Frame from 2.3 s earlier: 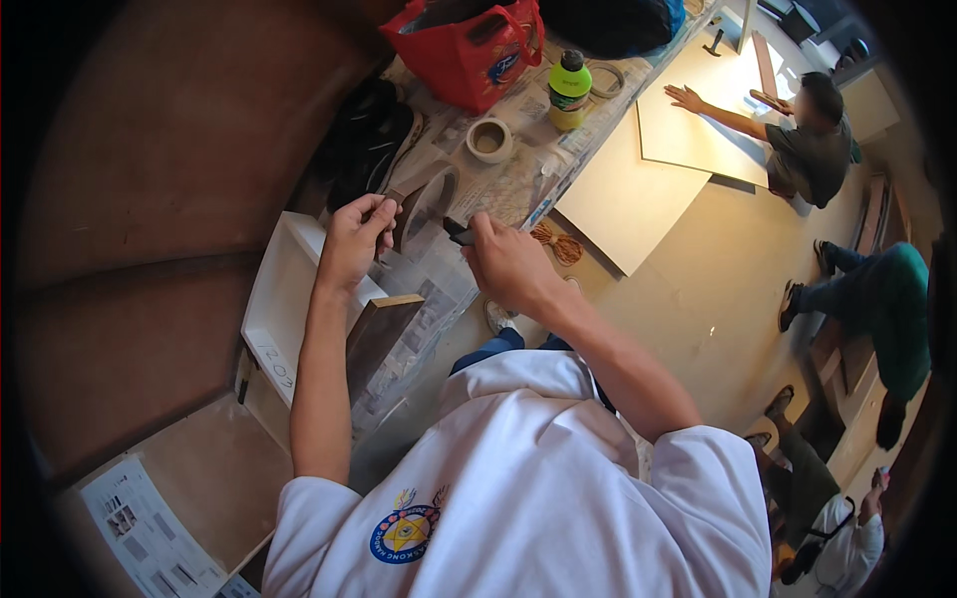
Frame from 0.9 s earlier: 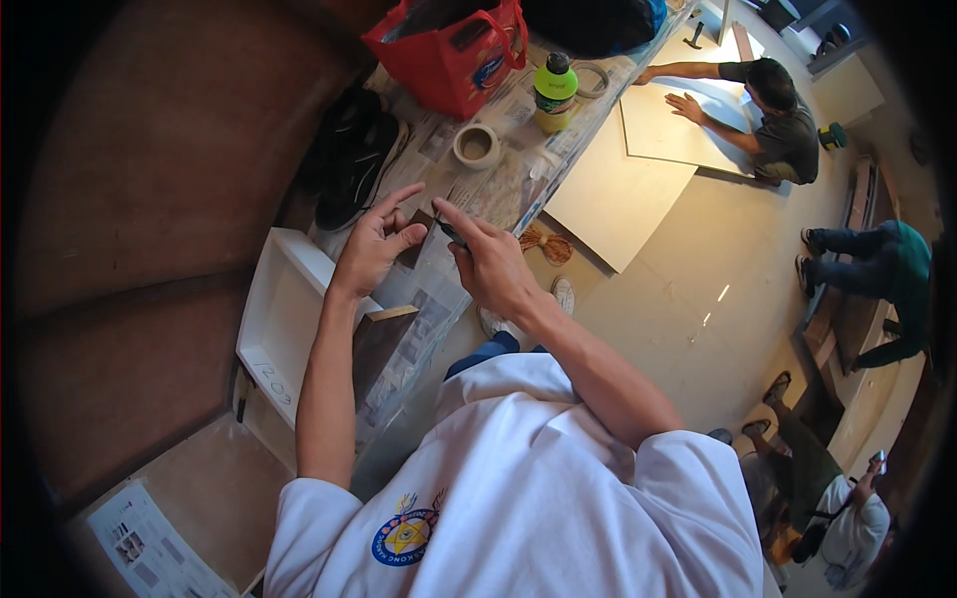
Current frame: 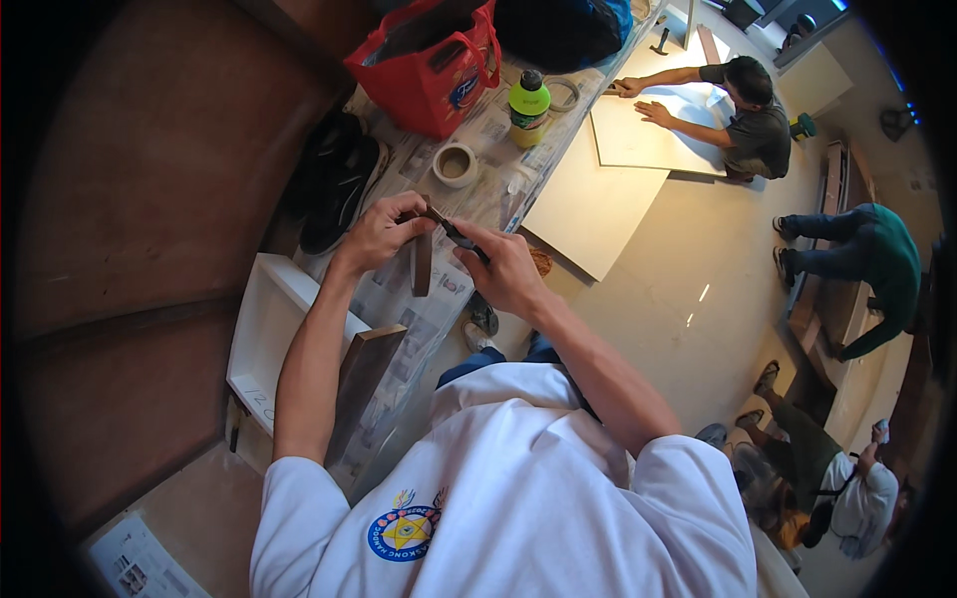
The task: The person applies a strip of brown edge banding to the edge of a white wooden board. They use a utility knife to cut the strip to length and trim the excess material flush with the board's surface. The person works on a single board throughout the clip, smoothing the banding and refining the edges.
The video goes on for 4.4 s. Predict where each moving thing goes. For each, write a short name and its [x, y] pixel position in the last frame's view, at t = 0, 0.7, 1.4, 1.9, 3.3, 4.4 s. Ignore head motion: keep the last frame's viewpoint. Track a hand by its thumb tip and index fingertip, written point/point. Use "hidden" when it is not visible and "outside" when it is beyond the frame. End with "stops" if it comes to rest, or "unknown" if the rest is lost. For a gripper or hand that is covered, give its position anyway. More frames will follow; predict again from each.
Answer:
black utility knife: [458, 236] [593, 208] [495, 213] [596, 249] [653, 326] [665, 306]
strip of brown edge banding: [423, 251] [342, 249] [324, 206] [375, 205] [400, 283] [413, 258]
roll of brown edge banding: hidden hidden [419, 258] [501, 266] [548, 347] [544, 326]
left hand: [433, 227]/[434, 225] [373, 222]/[366, 221] [277, 194]/[294, 174] [403, 205]/[406, 193] [415, 319]/[422, 303] [458, 266]/[468, 248]
right hand: [463, 253]/[452, 217] [582, 230]/[581, 211] [472, 222]/[480, 217] [559, 244]/[570, 236] [619, 315]/[622, 302] [623, 290]/[617, 293]

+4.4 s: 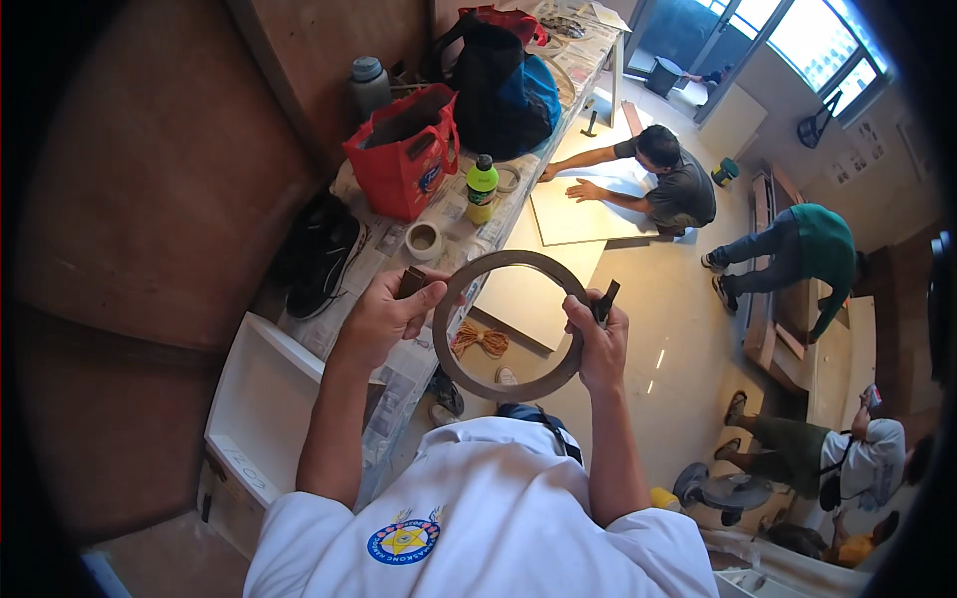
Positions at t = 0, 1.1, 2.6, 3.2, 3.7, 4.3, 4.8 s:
black utility knife: [604, 306] [590, 306] hidden [527, 343] [467, 339] [426, 341] [417, 349]
strip of brown edge banding: [410, 284] [426, 305] hidden hidden [285, 371] [378, 340] [378, 352]
roll of brown edge banding: [513, 326] [507, 350] [303, 232] stops
left hand: [445, 286]/[450, 279] [455, 320]/[474, 291] [324, 247]/[319, 240] [321, 276]/[327, 269] [293, 362]/[305, 374] [386, 356]/[399, 357] [393, 363]/[396, 371]
right hand: [569, 299]/[566, 306] [553, 320]/[555, 311] [608, 477]/[607, 483] [524, 349]/[527, 338] [461, 339]/[441, 324] [446, 363]/[411, 306] [440, 367]/[398, 315]

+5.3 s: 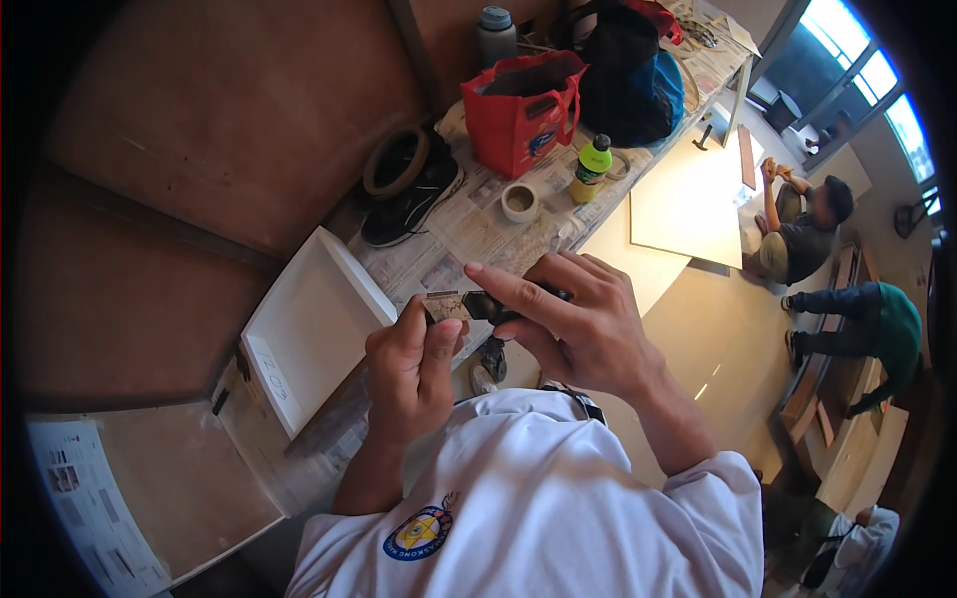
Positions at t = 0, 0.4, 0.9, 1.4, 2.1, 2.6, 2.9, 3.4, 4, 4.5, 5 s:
black utility knife: [481, 306] [680, 169] [466, 319] [466, 332] [590, 245] [508, 301] [502, 298] [511, 281] [562, 275] [536, 287] [542, 293]
strip of brown edge banding: [438, 300] [397, 331] [410, 318] [425, 323] [406, 309] [436, 312] [440, 311] [456, 306] [485, 302] [483, 315] [495, 294]
left hand: [453, 315]/[451, 318] [416, 314]/[426, 337] [420, 328]/[436, 333] [441, 343]/[449, 341] [407, 311]/[435, 328] [438, 321]/[458, 322] [438, 325]/[453, 325] [459, 317]/[442, 290] [477, 311]/[471, 285] [475, 326]/[476, 298] [482, 299]/[483, 283]
right hand: [503, 333]/[475, 265] [621, 212]/[622, 167] [478, 345]/[457, 280] [482, 358]/[455, 292] [564, 261]/[558, 237] [460, 310]/[452, 294] [464, 305]/[464, 282] [493, 291]/[504, 281] [526, 301]/[526, 287] [516, 315]/[519, 301] [516, 316]/[525, 298]

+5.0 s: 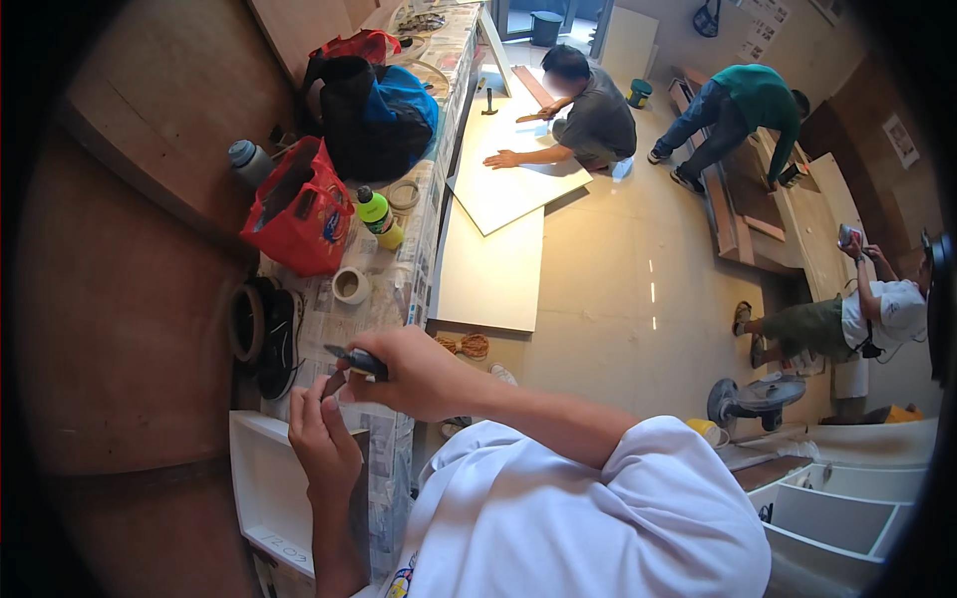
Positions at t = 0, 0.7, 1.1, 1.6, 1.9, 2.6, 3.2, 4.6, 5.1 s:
black utility knife: [362, 360] [396, 351] [342, 373] [327, 375] [320, 377] [298, 390] [312, 408] [460, 368] [521, 360]
strip of brown edge banding: [333, 386] [368, 391] [336, 396] [335, 411] [331, 410] [302, 412] [329, 439] [373, 397] [461, 414]
left hand: [328, 396]/[328, 382] [342, 375]/[378, 397] [312, 364]/[324, 351] [312, 378]/[324, 358] [306, 384]/[318, 371] [277, 390]/[282, 377] [312, 398]/[328, 388] [360, 462]/[352, 441] [442, 465]/[434, 452]
right hand: [354, 391]/[354, 373] [374, 354]/[380, 347] [374, 385]/[339, 330] [364, 386]/[327, 341] [358, 386]/[324, 337] [337, 388]/[306, 342] [353, 383]/[327, 378] [426, 377]/[435, 373] [501, 376]/[511, 371]

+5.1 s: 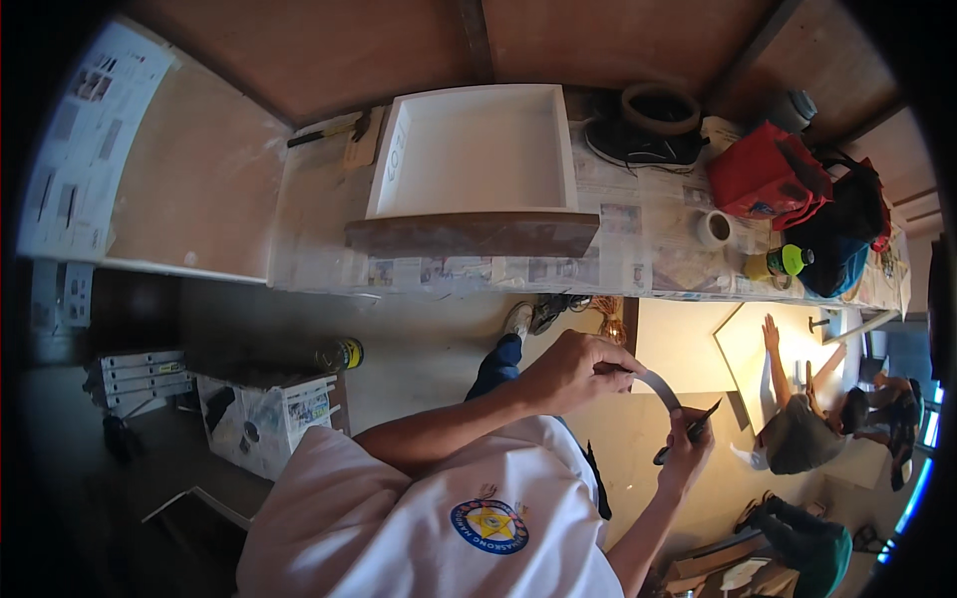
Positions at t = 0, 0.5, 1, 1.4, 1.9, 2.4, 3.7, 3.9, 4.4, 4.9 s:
black utility knife: [692, 431] [648, 416] [626, 337] [620, 227] [639, 212] [642, 194] [684, 203] stops
strip of brown edge banding: [656, 384] [585, 349] [541, 319] [377, 150] [318, 290] [330, 245] [635, 379] [641, 417] [632, 493] [669, 483]
left hand: [629, 383]/[640, 373] [545, 303]/[555, 307] [545, 237]/[553, 245] [339, 134]/[352, 136] [270, 241]/[278, 248] [310, 196]/[313, 195] [615, 356]/[603, 326] [658, 387]/[639, 373] [631, 472]/[624, 468] [666, 480]/[655, 473]
right hand: [675, 411]/[678, 419] [611, 413]/[617, 408] [579, 351]/[584, 341] [620, 204]/[618, 199] [638, 195]/[625, 205] [625, 205]/[631, 196] [675, 416]/[649, 417] [660, 443]/[638, 447] [632, 516]/[654, 510] [673, 507]/[665, 512]

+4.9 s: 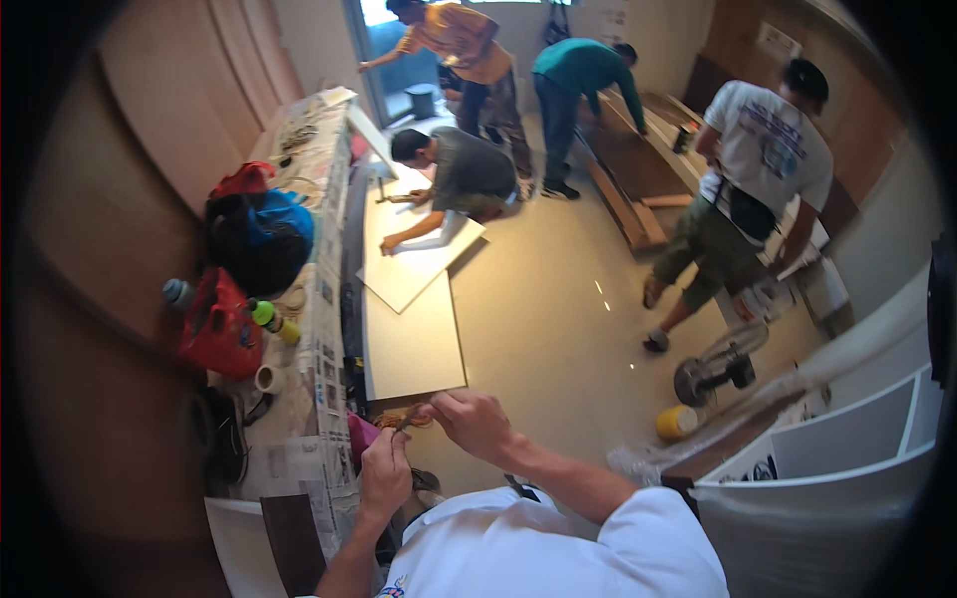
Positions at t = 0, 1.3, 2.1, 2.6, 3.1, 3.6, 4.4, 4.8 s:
strip of brown edge banding: [404, 425] [391, 454] [366, 493] [365, 530] [371, 515] [358, 478] [419, 456] [506, 450]
left hand: [400, 431]/[408, 435] [391, 479]/[398, 465] [345, 498]/[349, 497] [336, 535]/[333, 535] [357, 513]/[357, 510] [350, 481]/[352, 478] [400, 458]/[392, 455] [482, 467]/[469, 459]
right hand: [425, 410]/[439, 411] [406, 437]/[404, 433] [416, 499]/[409, 495] [398, 523]/[399, 515] [381, 524]/[390, 519] [372, 496]/[378, 493] [446, 464]/[455, 465] [522, 448]/[523, 453]

